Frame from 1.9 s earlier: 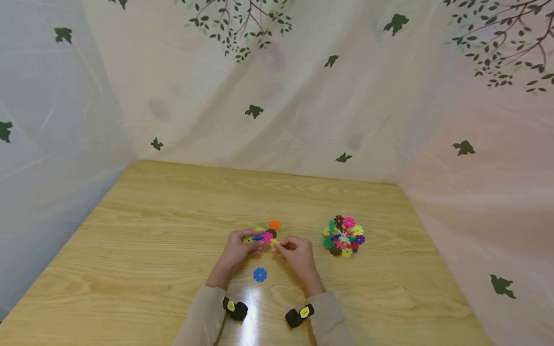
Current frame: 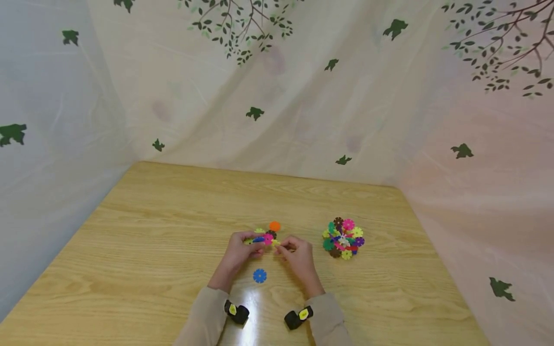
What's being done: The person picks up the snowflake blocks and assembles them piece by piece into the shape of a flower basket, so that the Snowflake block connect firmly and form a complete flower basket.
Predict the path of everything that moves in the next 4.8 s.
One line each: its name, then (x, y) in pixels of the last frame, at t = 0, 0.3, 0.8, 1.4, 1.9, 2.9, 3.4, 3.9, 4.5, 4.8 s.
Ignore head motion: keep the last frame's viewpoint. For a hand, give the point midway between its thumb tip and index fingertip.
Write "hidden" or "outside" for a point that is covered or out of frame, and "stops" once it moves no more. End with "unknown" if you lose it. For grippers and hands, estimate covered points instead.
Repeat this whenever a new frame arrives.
multicolored snowflake block chain (basket handle): (261, 239) (261, 240) (262, 238) (246, 236) (243, 234) (252, 243) (255, 244) (257, 242) (263, 233) (265, 233)
yellow snowflake block: (276, 243) (276, 244) (276, 242) (261, 245) (256, 242) (266, 250) (269, 252) (270, 249) (276, 240) (277, 240)
blue snowflake block: (260, 276) (260, 276) (260, 276) (260, 276) (261, 271) (273, 258) (275, 260) (275, 256) (281, 247) (282, 247)
left hand: (266, 240) (266, 241) (267, 238) (251, 236) (247, 233) (257, 242) (261, 245) (263, 239) (246, 231) (248, 233)
right hand: (277, 247) (277, 247) (277, 245) (266, 256) (261, 271) (271, 255) (273, 257) (273, 254) (279, 245) (280, 243)

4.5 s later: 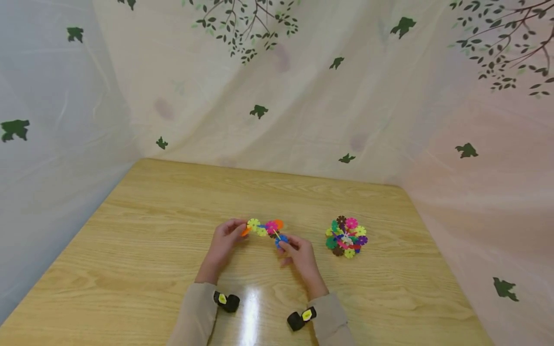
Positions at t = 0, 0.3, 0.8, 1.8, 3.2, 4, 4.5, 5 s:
multicolored snowflake block chain (basket handle): (265, 227) (266, 227) (266, 231) (262, 236) (251, 240) stops
yellow snowflake block: (277, 235) (278, 235) (279, 233) (274, 237) (261, 239) stops
blue snowflake block: (281, 241) (282, 241) (285, 237) (283, 238) (270, 239) stops
left hand: (248, 225) (250, 227) (254, 236) stops

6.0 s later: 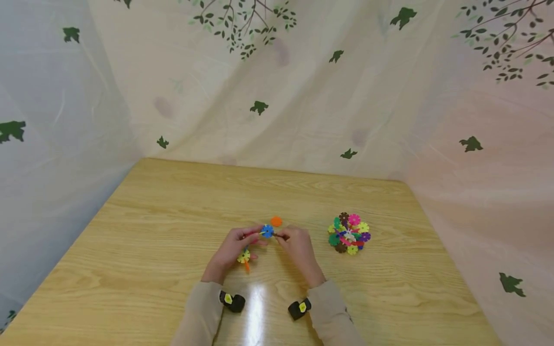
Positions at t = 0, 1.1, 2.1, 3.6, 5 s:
multicolored snowflake block chain (basket handle): (253, 236) (257, 232) (250, 249) stops
yellow snowflake block: (261, 234) (264, 229) (255, 241) stops
orange snowflake block: (276, 221) (276, 221) (276, 221) (279, 235) (279, 238)

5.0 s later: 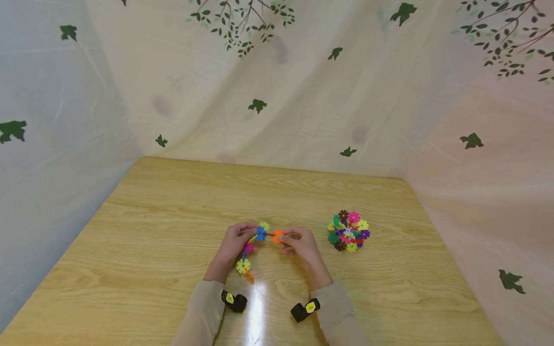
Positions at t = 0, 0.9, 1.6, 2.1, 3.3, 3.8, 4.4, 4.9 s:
multicolored snowflake block chain (basket handle): (250, 247) (259, 214) (243, 209) (230, 204) (244, 206) (249, 208) (254, 210) (257, 209)
yellow snowflake block: (254, 239) (268, 213) (251, 207) (237, 200) (251, 201) (256, 203) (262, 206) (266, 205)
blue snowflake block: (261, 235) (276, 212) (260, 205) (246, 198) (259, 198) (265, 199) (269, 203) (274, 203)
brown snowflake block: (270, 235) (283, 219) (267, 211) (253, 202) (268, 201) (273, 203) (278, 207) (282, 207)
orange snowflake block: (278, 236) (289, 226) (273, 217) (259, 207) (275, 204) (280, 207) (285, 210) (289, 211)
pale yellow snowflake block: (264, 226) (264, 226) (264, 226) (263, 227) (250, 242) (253, 242) stops
left hand: (259, 229) (255, 223) (239, 217) (228, 213) (243, 216) (249, 218) (252, 220) (252, 225)
right hand: (280, 235) (291, 228) (272, 230) (266, 228) (253, 242) (256, 241) (259, 242) (261, 241)

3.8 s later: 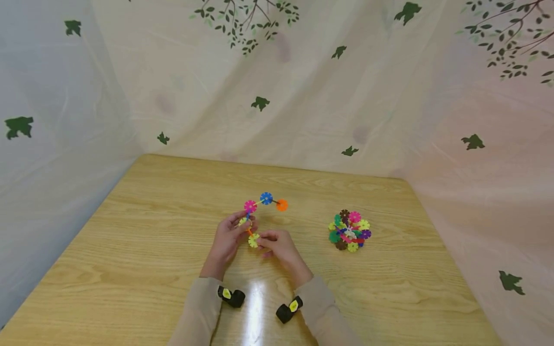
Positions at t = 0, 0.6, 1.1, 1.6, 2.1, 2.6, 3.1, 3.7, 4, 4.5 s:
multicolored snowflake block chain (basket handle): (251, 207) (256, 208) (259, 207) (262, 208) (267, 208) (285, 204) (319, 200) (354, 201) (359, 202) (354, 203)
yellow snowflake block: (258, 202) (263, 204) (267, 203) (270, 205) (275, 210) (296, 207) (328, 205) (363, 206) (368, 207) (363, 208)
blue snowflake block: (267, 198) (271, 201) (276, 201) (279, 204) (284, 210) (305, 210) (338, 209) (373, 210) (377, 212) (371, 212)
brown snowflake block: (274, 202) (280, 205) (284, 205) (287, 210) (291, 217) (309, 220) (341, 218) (374, 218) (377, 220) (371, 220)
orange snowflake block: (282, 206) (287, 209) (291, 210) (293, 215) (296, 224) (311, 228) (342, 226) (374, 224) (377, 227) (371, 227)
pale yellow snowflake block: (255, 240) (256, 242) (258, 241) (257, 241) (253, 239) (265, 226) (296, 221) (331, 213) stops
left hand: (250, 217) (254, 219) (254, 223) (252, 224) (252, 222) (263, 218) (294, 219) (327, 213) (330, 213) (325, 215)
right hand: (257, 239) (260, 241) (263, 239) (263, 240) (298, 228) (312, 226) (345, 227) (376, 223) (378, 225) (372, 225)

